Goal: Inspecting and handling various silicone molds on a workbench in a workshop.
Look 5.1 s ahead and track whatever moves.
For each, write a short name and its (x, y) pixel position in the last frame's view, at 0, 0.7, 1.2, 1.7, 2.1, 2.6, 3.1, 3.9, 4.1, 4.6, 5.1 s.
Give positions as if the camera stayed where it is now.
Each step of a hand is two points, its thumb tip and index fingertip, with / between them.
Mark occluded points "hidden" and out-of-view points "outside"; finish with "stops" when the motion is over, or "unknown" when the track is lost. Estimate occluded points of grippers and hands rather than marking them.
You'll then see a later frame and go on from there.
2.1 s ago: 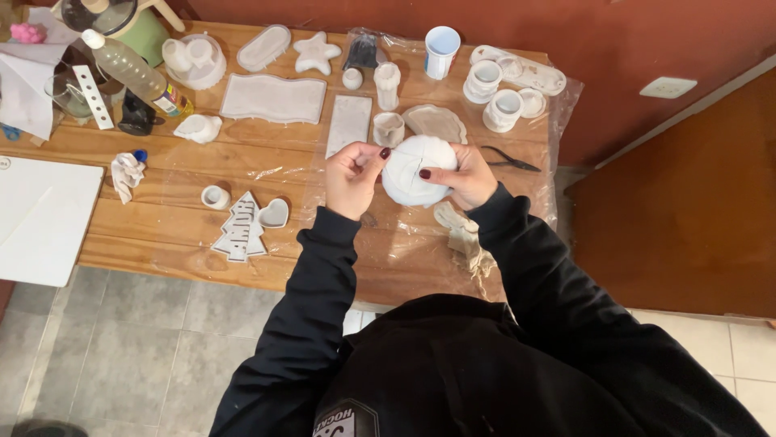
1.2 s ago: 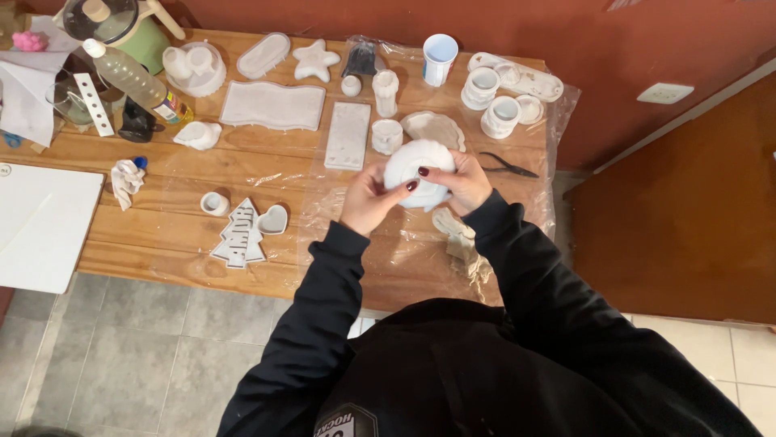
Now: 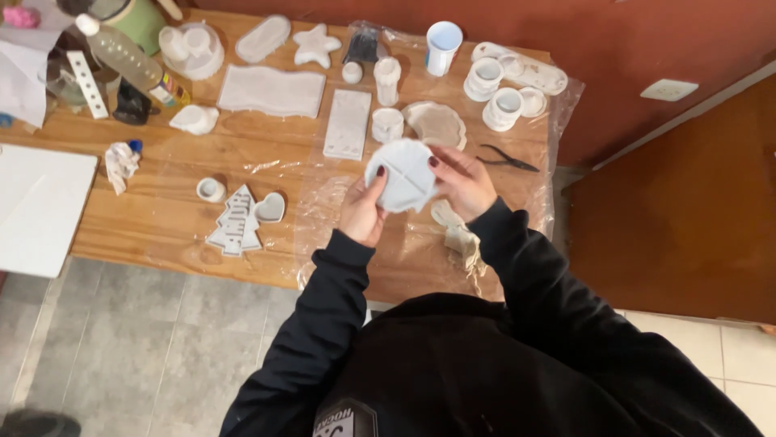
round scallop-shell silicone mold: (403, 176) (409, 201) (282, 228) (193, 232) (208, 235) (153, 202) (164, 214) stops
white conch-shaped silicone mold: (194, 119) (194, 119) (194, 119) (194, 119) (194, 119) (190, 117) (299, 174) (407, 209) (403, 214) (380, 221) (387, 208)
left hand: (380, 174)/(392, 168) (395, 199)/(401, 194) (268, 240)/(268, 237) (176, 240)/(175, 237) (184, 236)/(186, 239) (162, 193)/(166, 190) (285, 169)/(277, 183) (380, 199)/(383, 214) (380, 202)/(363, 216) (354, 204)/(348, 214) (324, 190)/(321, 194)
right hand: (433, 168)/(432, 147) (432, 187)/(428, 182) (461, 218)/(451, 215) (349, 199)/(345, 192) (211, 150)/(202, 107) (197, 134)/(195, 98) (295, 192)/(300, 139) (394, 235)/(400, 186) (386, 233)/(397, 185) (369, 243)/(372, 195) (377, 230)/(387, 184)

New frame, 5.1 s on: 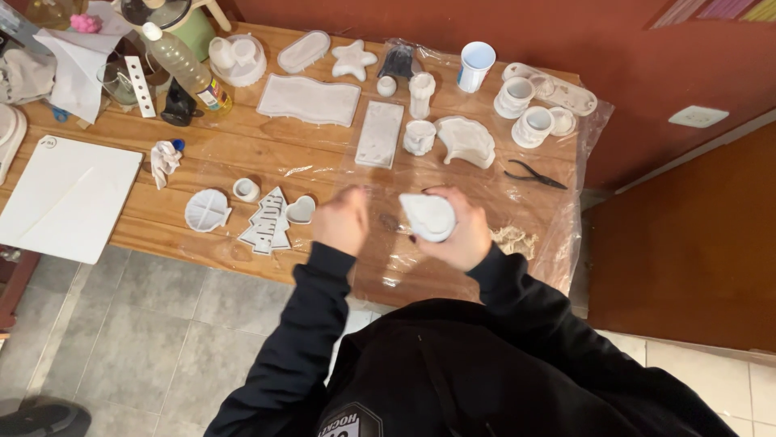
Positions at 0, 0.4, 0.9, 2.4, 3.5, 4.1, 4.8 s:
white conch-shaped silicone mold: (428, 216) (429, 214) (427, 209) (421, 196) (429, 209) (437, 215) (437, 224)
left hand: (367, 196)/(363, 200) (416, 228)/(410, 186) (402, 208)/(403, 207) (408, 219)/(390, 209) (418, 216)/(395, 224) (408, 218)/(404, 224) (428, 221)/(408, 216)
right hand: (416, 236)/(429, 193) (421, 241)/(429, 190) (450, 210)/(435, 200) (457, 203)/(437, 174) (435, 231)/(441, 178) (437, 229)/(436, 186) (432, 236)/(426, 188)

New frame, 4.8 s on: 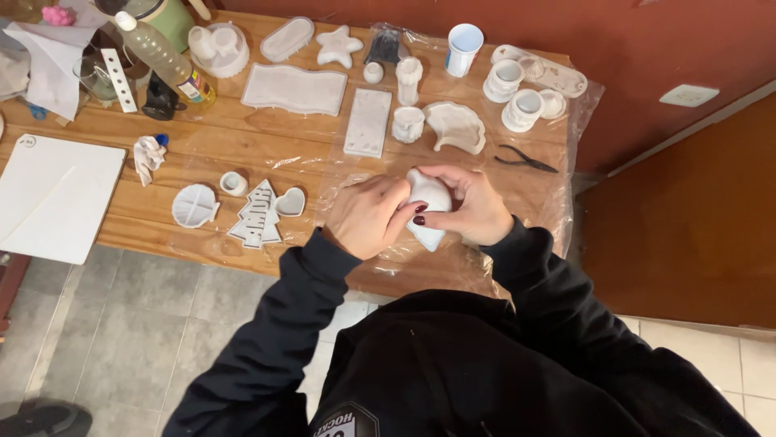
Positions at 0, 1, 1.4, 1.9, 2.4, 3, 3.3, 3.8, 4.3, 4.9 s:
white conch-shaped silicone mold: (428, 208) (426, 180) (431, 186) (437, 192) (445, 180) (437, 198) (436, 199) (437, 208) (432, 177) (436, 184)
left hand: (419, 205)/(398, 200) (403, 180)/(397, 185) (409, 177)/(398, 179) (410, 181)/(406, 190) (406, 191)/(406, 194) (415, 196)/(410, 197) (410, 194)/(409, 195) (422, 201)/(413, 198) (417, 183)/(411, 191) (418, 169)/(406, 180)
right hand: (424, 220)/(417, 171) (427, 195)/(426, 176) (429, 194)/(428, 179) (438, 196)/(444, 183) (442, 189)/(448, 167) (445, 205)/(437, 187) (443, 202)/(437, 185) (447, 214)/(430, 201) (445, 190)/(433, 178) (445, 195)/(437, 173)

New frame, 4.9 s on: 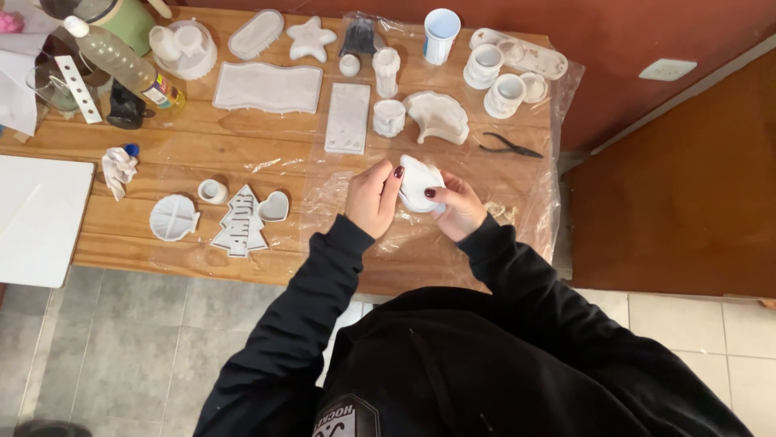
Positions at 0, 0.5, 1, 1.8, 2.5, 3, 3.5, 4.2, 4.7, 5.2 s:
white conch-shaped silicone mold: (421, 185) (417, 188) (419, 186) (422, 192) (443, 212) (448, 249) (446, 251) (473, 261) (453, 211) (421, 181)
left hand: (401, 172)/(390, 183) (407, 178)/(383, 178) (393, 175)/(386, 176) (388, 173)/(388, 179) (414, 216)/(422, 185) (411, 245)/(423, 233) (410, 234)/(412, 225) (443, 257)/(436, 245) (414, 198)/(413, 194) (414, 186)/(382, 208)
right hand: (431, 195)/(421, 172) (426, 194)/(420, 173) (428, 195)/(422, 171) (435, 206)/(427, 178) (458, 235)/(441, 196) (471, 271)/(446, 230) (471, 278)/(445, 228) (484, 257)/(443, 213) (479, 213)/(430, 181) (442, 180)/(417, 162)

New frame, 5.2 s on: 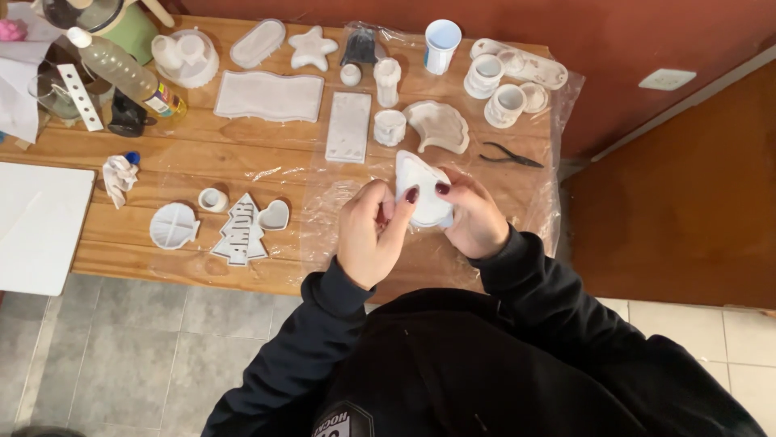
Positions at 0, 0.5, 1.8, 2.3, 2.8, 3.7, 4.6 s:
white conch-shaped silicone mold: (423, 191) (429, 189) (430, 185) (433, 179) (460, 187) (449, 188) (426, 187)
left hand: (416, 196)/(385, 217) (401, 195)/(394, 208) (407, 191)/(401, 200) (406, 189)/(398, 201) (441, 217)/(437, 204) (434, 220)/(431, 199) (418, 204)/(401, 171)
right hand: (444, 189)/(419, 170) (430, 200)/(415, 169) (437, 189)/(430, 170) (441, 186)/(436, 167) (479, 181)/(428, 165) (465, 195)/(433, 166) (442, 196)/(432, 170)

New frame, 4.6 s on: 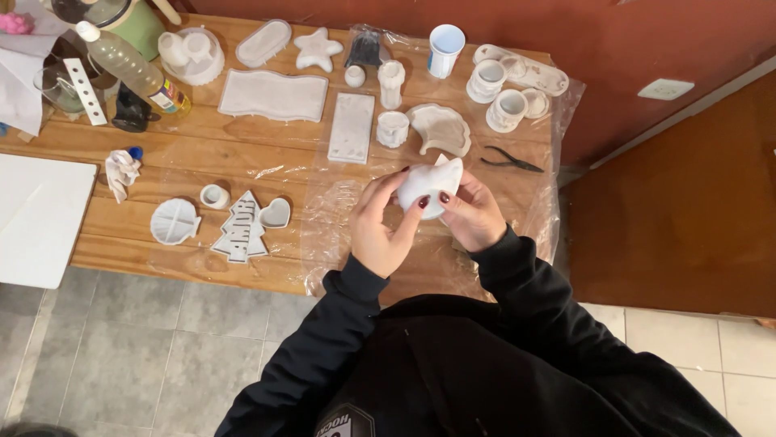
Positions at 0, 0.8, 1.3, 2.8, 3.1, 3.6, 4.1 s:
white conch-shaped silicone mold: (429, 187) (420, 196) (413, 201) (440, 234) (428, 230) (417, 197) (412, 204)
left hand: (422, 203)/(406, 171) (412, 195)/(406, 171) (395, 196)/(396, 183) (415, 256)/(409, 260) (407, 257)/(396, 241) (393, 208)/(385, 208) (396, 206)/(393, 204)
right hand: (445, 197)/(435, 171) (426, 201)/(424, 173) (430, 194)/(427, 189) (473, 238)/(481, 244) (463, 233)/(468, 242) (450, 183)/(448, 180) (432, 186)/(434, 186)

